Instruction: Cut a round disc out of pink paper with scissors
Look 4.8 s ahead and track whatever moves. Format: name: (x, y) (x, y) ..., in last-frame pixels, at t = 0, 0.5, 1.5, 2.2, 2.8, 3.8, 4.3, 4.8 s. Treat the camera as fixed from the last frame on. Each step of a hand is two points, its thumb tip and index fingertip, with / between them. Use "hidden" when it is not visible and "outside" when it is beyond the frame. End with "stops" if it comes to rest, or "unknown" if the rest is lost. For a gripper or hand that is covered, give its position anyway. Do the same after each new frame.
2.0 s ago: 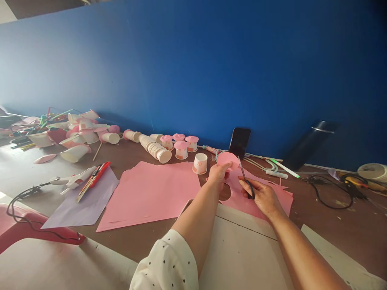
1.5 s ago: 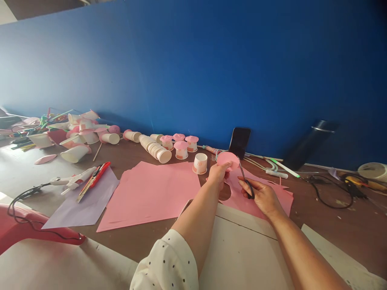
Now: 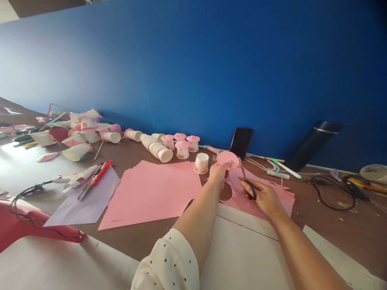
left hand: (232, 160)/(226, 161) (233, 159)/(227, 161) (233, 160)/(227, 163) (234, 160)/(228, 163) (234, 160)/(228, 163) (235, 161)/(231, 162) (235, 162)/(235, 163) (235, 162)/(234, 162)

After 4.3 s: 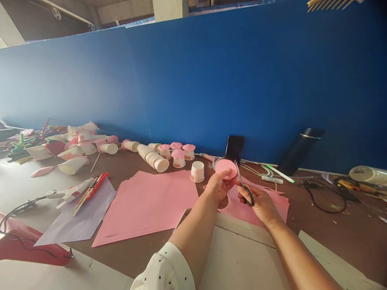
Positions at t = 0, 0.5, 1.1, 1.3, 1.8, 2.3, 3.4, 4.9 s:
pink paper disc: (226, 168) (226, 169) (226, 169) (225, 168) (221, 167) (226, 177) (230, 177) (228, 168)
black-handled scissors: (243, 185) (243, 186) (242, 186) (242, 186) (242, 184) (254, 191) (265, 187) (245, 184)
left hand: (229, 169)/(229, 170) (230, 169)/(229, 169) (229, 169)/(231, 170) (229, 169)/(230, 169) (224, 168)/(220, 168) (231, 181)/(227, 178) (232, 182)/(230, 179) (234, 171)/(231, 170)
right hand: (236, 186)/(233, 185) (236, 187)/(233, 186) (235, 187)/(233, 185) (235, 189)/(234, 185) (236, 187)/(237, 186) (247, 179)/(249, 186) (257, 176)/(261, 183) (239, 185)/(238, 187)

